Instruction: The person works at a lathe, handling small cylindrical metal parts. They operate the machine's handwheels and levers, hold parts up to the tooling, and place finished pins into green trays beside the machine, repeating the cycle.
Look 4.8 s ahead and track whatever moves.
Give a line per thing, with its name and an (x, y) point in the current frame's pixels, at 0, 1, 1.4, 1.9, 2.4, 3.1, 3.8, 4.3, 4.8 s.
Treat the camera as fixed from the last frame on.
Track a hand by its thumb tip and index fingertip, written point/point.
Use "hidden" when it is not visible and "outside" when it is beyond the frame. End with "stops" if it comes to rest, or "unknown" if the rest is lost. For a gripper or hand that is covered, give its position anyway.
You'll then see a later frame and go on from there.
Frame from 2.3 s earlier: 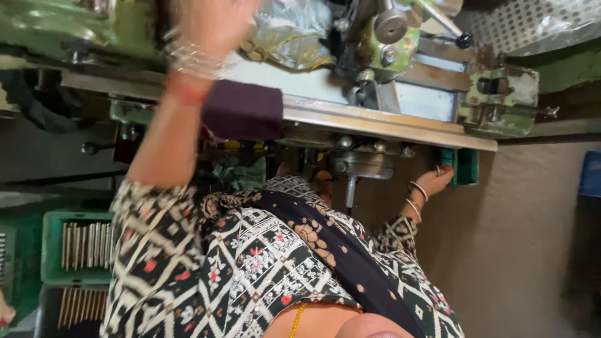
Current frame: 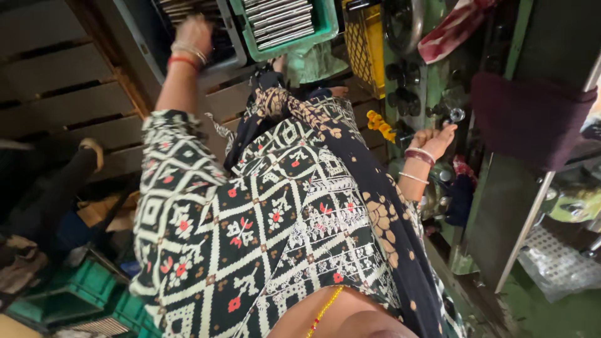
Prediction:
round steel drive collar: (456, 115) (424, 36) (441, 45) (411, 45) (426, 17) (444, 38) (454, 52) (443, 63) (443, 62)
small metal tightening key: (447, 126) (411, 54) (445, 64) (400, 65) (418, 93) (476, 147) (475, 147) (470, 147) (469, 144)
cylindrical steel pin: hidden (377, 50) (385, 67) outside (426, 17) (444, 38) (454, 52) (443, 63) (443, 62)
left hand: (210, 16)/(207, 21) (421, 48)/(440, 32) (437, 43)/(443, 36) (421, 50)/(413, 37) (444, 36)/(422, 20) (461, 55)/(441, 38) (469, 71)/(453, 55) (457, 80)/(442, 62) (457, 79)/(442, 62)
right hand: (464, 119)/(450, 120) (423, 49)/(410, 50) (455, 68)/(449, 63) (421, 41)/(393, 65) (424, 83)/(416, 85) (475, 143)/(465, 141) (476, 144)/(466, 141) (468, 144)/(458, 141) (467, 141)/(457, 138)

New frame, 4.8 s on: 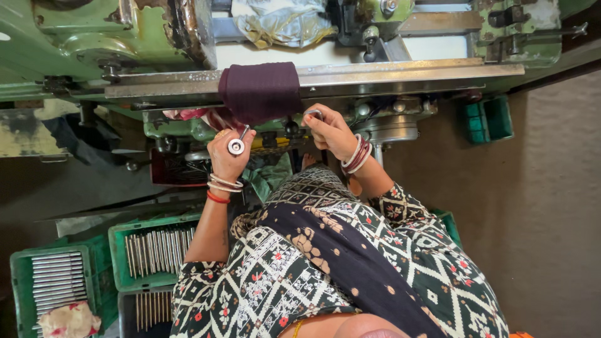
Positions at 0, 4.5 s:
left hand: (253, 132)/(235, 148) outside
right hand: (310, 118)/(308, 125) (441, 87)/(447, 81)

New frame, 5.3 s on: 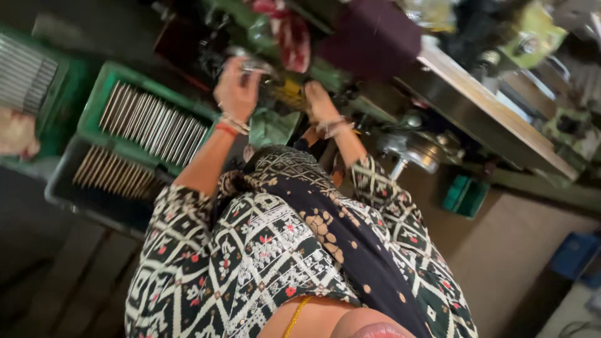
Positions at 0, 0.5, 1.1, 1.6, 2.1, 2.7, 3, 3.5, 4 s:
round steel drive collar: (250, 67) (253, 68) (252, 58) (337, 73) (338, 68) (329, 78) (322, 81) (233, 59) (244, 62)
small metal tightening key: hidden (269, 73) (314, 80) (343, 84) (342, 80) (334, 90) (310, 93) (260, 101) hidden
cylindrical steel pin: (243, 73) (233, 87) (253, 77) (196, 136) hidden hidden hidden hidden hidden
cylindrical steel pin: hidden hidden hidden hidden hidden (182, 191) (91, 176) (230, 85) (227, 71)
left hand: (256, 64)/(242, 53) (264, 68)/(241, 51) (254, 72)/(244, 67) (200, 134)/(202, 130) (164, 178)/(161, 173) (191, 184)/(188, 177) (92, 154)/(106, 153) (242, 70)/(234, 42) (250, 67)/(240, 54)
right hand: (303, 83)/(299, 91) (262, 60)/(259, 66) (265, 41)/(264, 37) (345, 67)/(340, 71) (344, 64)/(340, 71) (337, 74)/(333, 80) (324, 76)/(317, 83) (243, 56)/(236, 72) (261, 55)/(260, 64)

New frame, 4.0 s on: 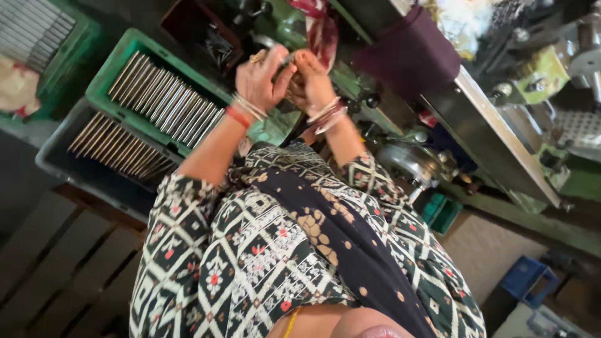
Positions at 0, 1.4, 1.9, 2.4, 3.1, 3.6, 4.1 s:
round steel drive collar: (282, 58) (197, 76) (232, 75) (408, 39) outside outside outside
small metal tightening key: hidden (367, 128) (361, 114) (548, 104) hidden hidden hidden
cylindrical steel pin: (266, 64) (197, 76) (232, 75) (408, 39) outside outside outside
tailstock lever with black knob: hidden (583, 77) (583, 77) (583, 77) (569, 76) (563, 81) (563, 80)
left hand: (289, 64)/(282, 49) (221, 62)/(205, 75) (254, 70)/(238, 76) (446, 44)/(429, 33) outside outside outside
right hand: (299, 54)/(296, 63) (368, 124)/(368, 125) (354, 112)/(354, 112) (536, 85)/(532, 86) (566, 110)/(577, 94) (563, 109)/(570, 96) (560, 114)/(571, 97)

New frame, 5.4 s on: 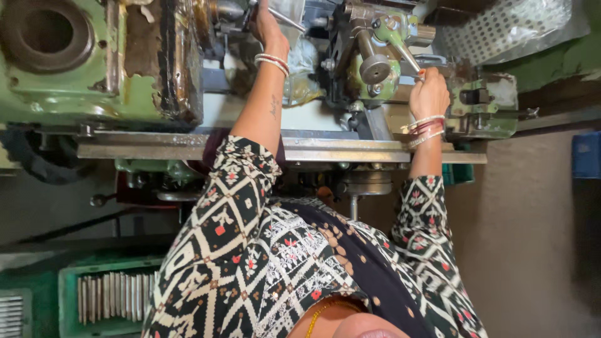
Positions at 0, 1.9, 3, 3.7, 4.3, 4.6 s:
round steel drive collar: hidden hidden (200, 215) (186, 209) (191, 215) (192, 226)
small metal tightening key: hidden hidden hidden (219, 217) (203, 219) (205, 232)
cylindrical steel pin: hidden hidden hidden (173, 230) (159, 261) (148, 262)
tailstock lever with black knob: (406, 54) (422, 46) hidden hidden hidden hidden
left hand: outside (130, 61)/(122, 50) (208, 213)/(198, 209) (194, 205)/(172, 202) (198, 212)/(172, 203) (203, 220)/(177, 209)
right hand: (426, 76)/(428, 71) (470, 180)/(476, 175) (200, 211)/(205, 220) (195, 204)/(202, 213) (188, 212)/(192, 219) (192, 225)/(196, 232)

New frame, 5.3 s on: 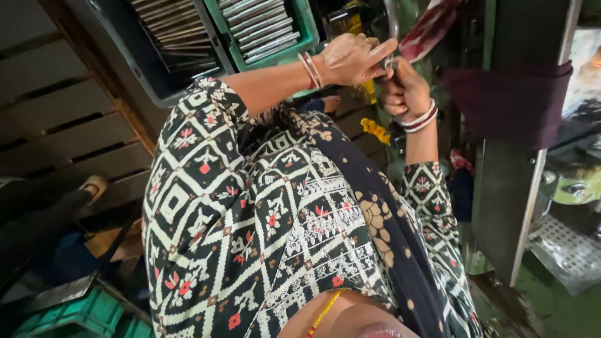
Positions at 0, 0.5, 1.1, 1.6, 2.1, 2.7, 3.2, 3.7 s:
round steel drive collar: (389, 63) (408, 34) (487, 43) (465, 110) (462, 89) (415, 80) (385, 38) (391, 33)
small metal tightening key: (393, 77) (432, 69) (482, 60) (462, 122) (454, 102) (410, 97) (365, 91) hidden
cylindrical steel pin: (373, 56) (360, 33) (343, 1) hidden hidden hidden hidden hidden
cylindrical steel pin: hidden hidden hidden hidden hidden outside (362, 55) (387, 41)
left hand: (394, 69)/(402, 31) (426, 41)/outside (347, 15)/outside unknown
right hand: (400, 53)/(393, 64) (430, 29)/(419, 30) (501, 51)/(484, 39) (472, 112)/(458, 111) (468, 94)/(455, 95) (417, 80)/(414, 87) (389, 47)/(378, 58) (399, 48)/(392, 47)

